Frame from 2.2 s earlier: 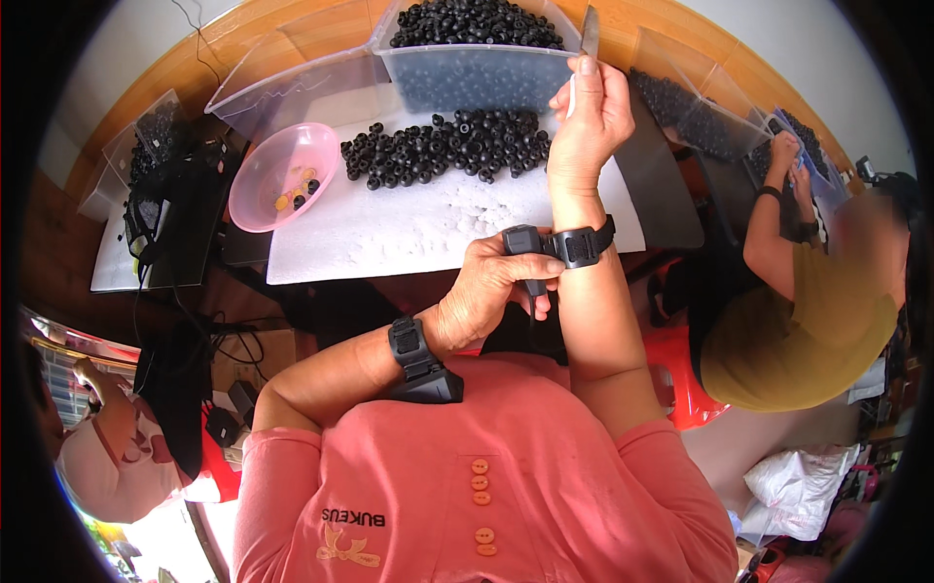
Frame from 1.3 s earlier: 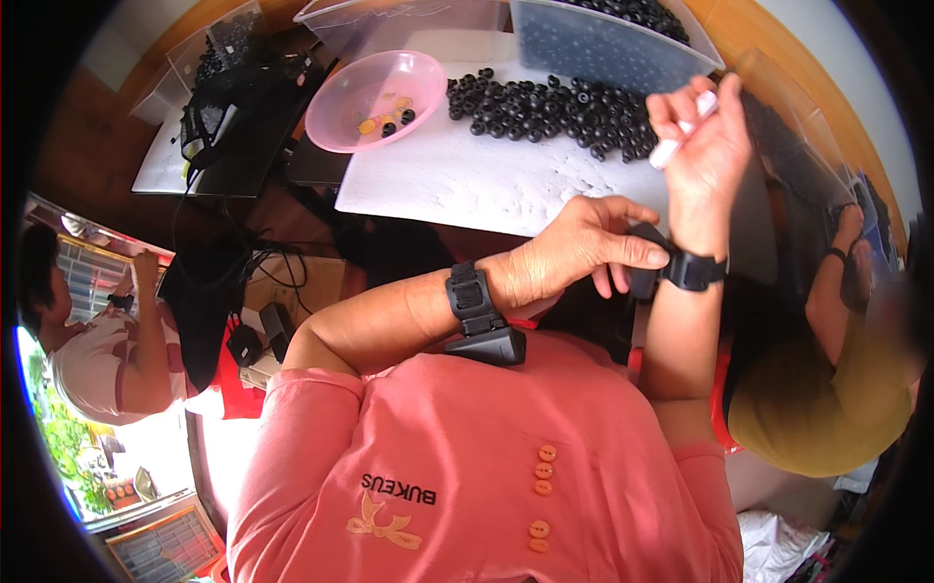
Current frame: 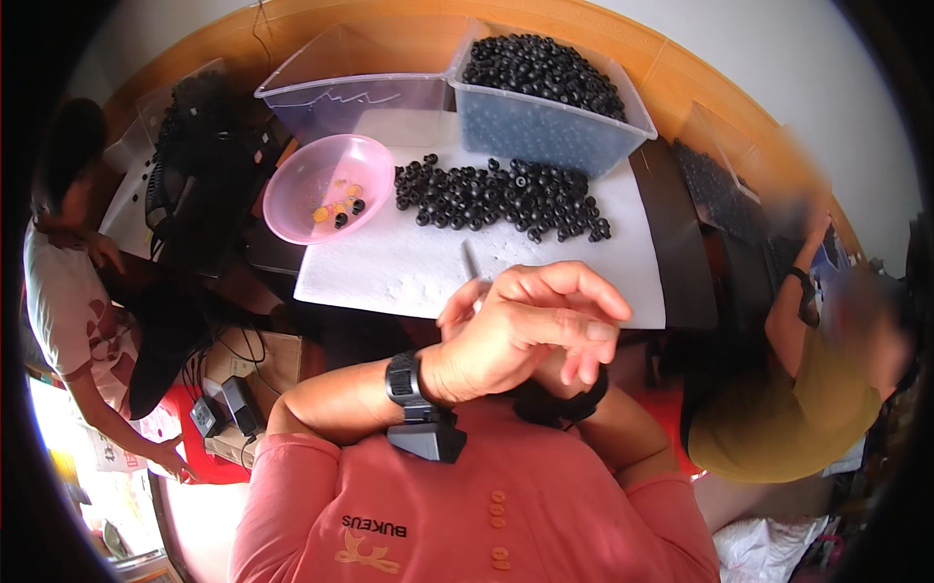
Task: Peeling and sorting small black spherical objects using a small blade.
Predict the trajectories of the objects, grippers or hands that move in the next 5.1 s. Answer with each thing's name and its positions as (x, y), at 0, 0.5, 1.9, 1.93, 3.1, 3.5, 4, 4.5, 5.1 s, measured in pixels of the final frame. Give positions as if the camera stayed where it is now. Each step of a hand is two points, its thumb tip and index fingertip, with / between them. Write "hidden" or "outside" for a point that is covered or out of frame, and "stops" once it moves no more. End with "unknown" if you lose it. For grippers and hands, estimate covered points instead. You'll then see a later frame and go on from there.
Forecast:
small knife with pale handle: (473, 271) (597, 220) (568, 247) (561, 249) (533, 237) (525, 251) (522, 255) (563, 255) (530, 246)
small black bead: hidden hidden (549, 267) (542, 268) (509, 255) stops
left hand: (592, 324)/(616, 304) (500, 244)/(515, 238) (519, 267)/(527, 263) (522, 264)/(528, 261) (500, 255)/(511, 249) (498, 251)/(508, 248) (500, 251)/(508, 254) (497, 245)/(513, 240) (501, 249)/(512, 242)
right hand: (526, 321)/(502, 329) (601, 242)/(598, 222) (543, 276)/(552, 258) (535, 275)/(547, 255) (521, 266)/(526, 250) (532, 250)/(529, 266) (527, 255)/(527, 266) (566, 245)/(552, 259) (534, 249)/(532, 265)

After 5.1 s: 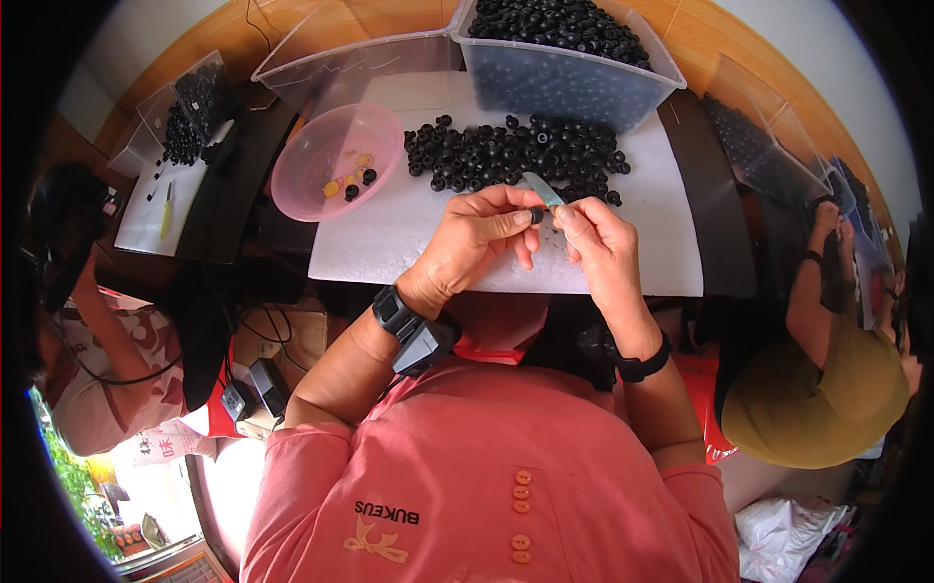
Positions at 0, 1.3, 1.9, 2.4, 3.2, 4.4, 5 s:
small knife with pale handle: (558, 207) (552, 213) (551, 213) (551, 215) (622, 216) (570, 210) (535, 209)
small black bead: (536, 216) (537, 221) (538, 222) (538, 223) (360, 148) (336, 139) (336, 139)
small black bead: hidden hidden hidden hidden hidden (544, 228) (511, 215)
left hand: (525, 211)/(538, 203) (529, 217)/(536, 217) (532, 218)/(537, 221) (533, 219)/(536, 221) (362, 154)/(364, 135) (544, 229)/(547, 228) (508, 222)/(518, 214)
right hand: (562, 210)/(561, 228) (555, 216)/(561, 230) (556, 215)/(562, 230) (555, 218)/(559, 228) (638, 192)/(614, 214) (549, 238)/(561, 219) (531, 233)/(542, 209)

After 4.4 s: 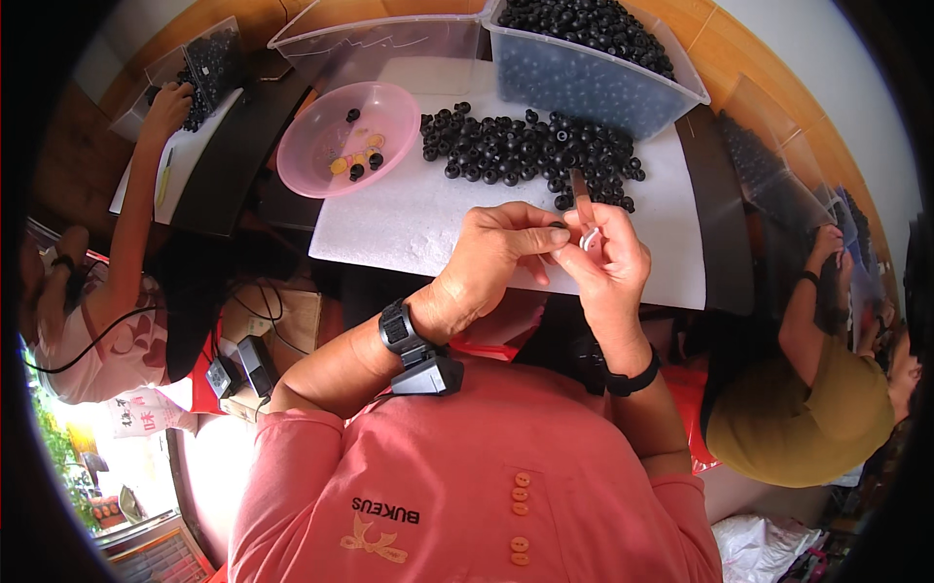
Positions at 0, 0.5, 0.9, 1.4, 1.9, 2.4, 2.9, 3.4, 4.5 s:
small knife with pale handle: (585, 211) (551, 207) (541, 207) (540, 209) (539, 210) (537, 212) (538, 216) (569, 199) (595, 209)
small black bead: (558, 227) (525, 210) (522, 212) (522, 214) (521, 216) (520, 218) (526, 223) (531, 217) (380, 117)
left hand: (558, 228)/(560, 227) (523, 217)/(532, 210) (515, 215)/(525, 208) (512, 216)/(520, 208) (511, 213)/(519, 210) (510, 213)/(518, 215) (522, 217)/(526, 220) (523, 214)/(537, 212) (389, 123)/(393, 117)
right hand: (561, 238)/(576, 219) (545, 230)/(558, 208) (547, 212)/(550, 223) (546, 213)/(551, 225) (544, 215)/(549, 226) (543, 217)/(549, 226) (545, 221)/(550, 225) (576, 207)/(567, 214) (607, 201)/(587, 216)

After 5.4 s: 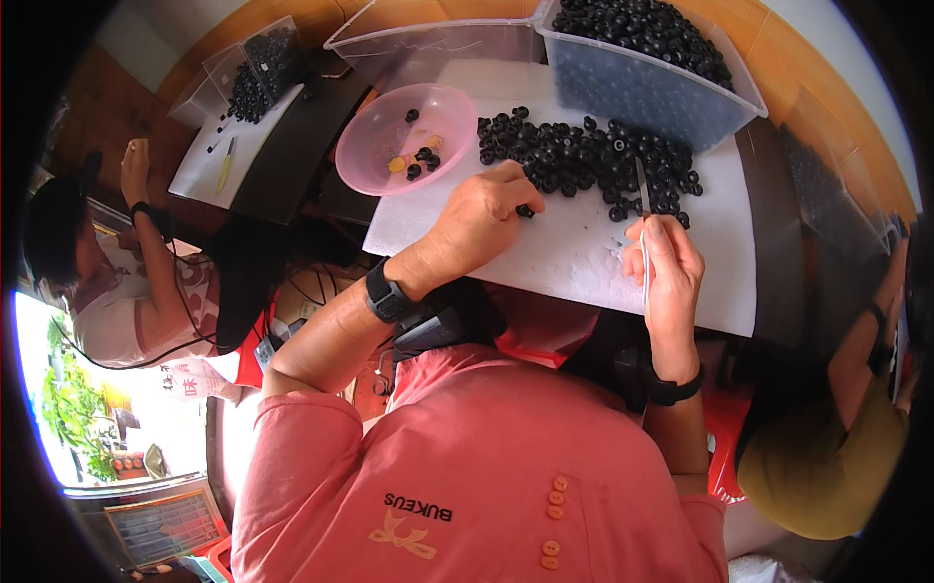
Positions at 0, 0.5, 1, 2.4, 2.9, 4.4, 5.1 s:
small knife with pale handle: (645, 226) (627, 221) (608, 216) (594, 216) (591, 220) (655, 264) (627, 230)
small black bead: (525, 210) (516, 201) (553, 215) (581, 225) (581, 229) (592, 239) (589, 242)
left hand: (512, 212)/(530, 198) (516, 209)/(514, 199) (551, 219)/(558, 212) (565, 216)/(580, 223) (569, 221)/(579, 227) (572, 227)/(601, 239) (578, 237)/(594, 243)

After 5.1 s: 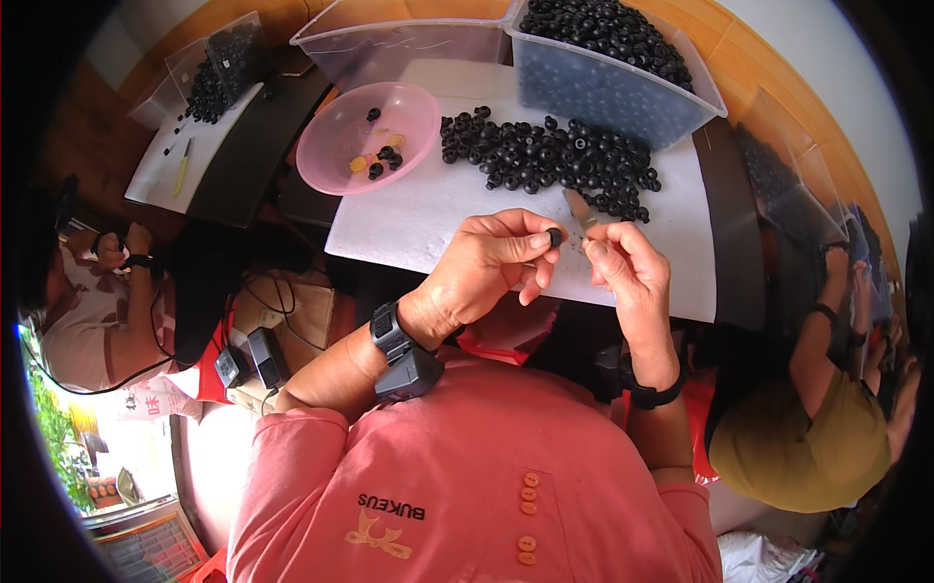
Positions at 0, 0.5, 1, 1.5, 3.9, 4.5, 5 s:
small knife with pale handle: (591, 224) (601, 239) (581, 213) (562, 240) (624, 217) (617, 206) (544, 201)
small black bead: (553, 238) (550, 231) (549, 222) hidden (402, 130) stops
left hand: (545, 232)/(559, 238) (540, 225)/(553, 229) (536, 214)/(552, 219) (534, 221)/(551, 223) (494, 185)/(487, 172) (486, 189)/(492, 175) (503, 194)/(523, 194)
right hand: (595, 242)/(589, 241) (599, 232)/(588, 223) (579, 234)/(587, 202) (557, 248)/(572, 226) (627, 221)/(614, 209) (623, 212)/(605, 206) (551, 197)/(545, 226)

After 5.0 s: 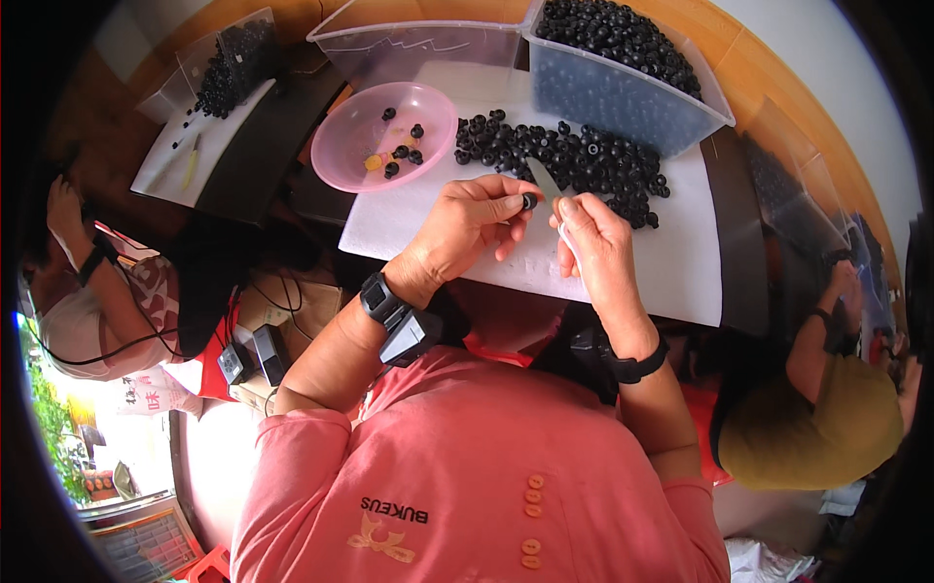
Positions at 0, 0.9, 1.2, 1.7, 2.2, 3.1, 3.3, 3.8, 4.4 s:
small knife with pale handle: (558, 204) (550, 206) (537, 222) (556, 204) (549, 210) (614, 221) stops
small black bead: (528, 201) (533, 207) (533, 207) (538, 208) (538, 213) (419, 130) (410, 128) (387, 122) (387, 122)
left hand: (517, 197)/(537, 197) (522, 200)/(534, 203) (524, 200)/(539, 205) (525, 201)/(542, 204) (528, 203)/(538, 209) (424, 133)/(425, 124) (454, 154)/(444, 135) (530, 197)/(535, 190) (529, 215)/(528, 204)
right hand: (565, 201)/(558, 229) (556, 202)/(550, 232) (546, 215)/(548, 240) (561, 203)/(558, 234) (558, 206)/(554, 237) (633, 205)/(604, 229) stops

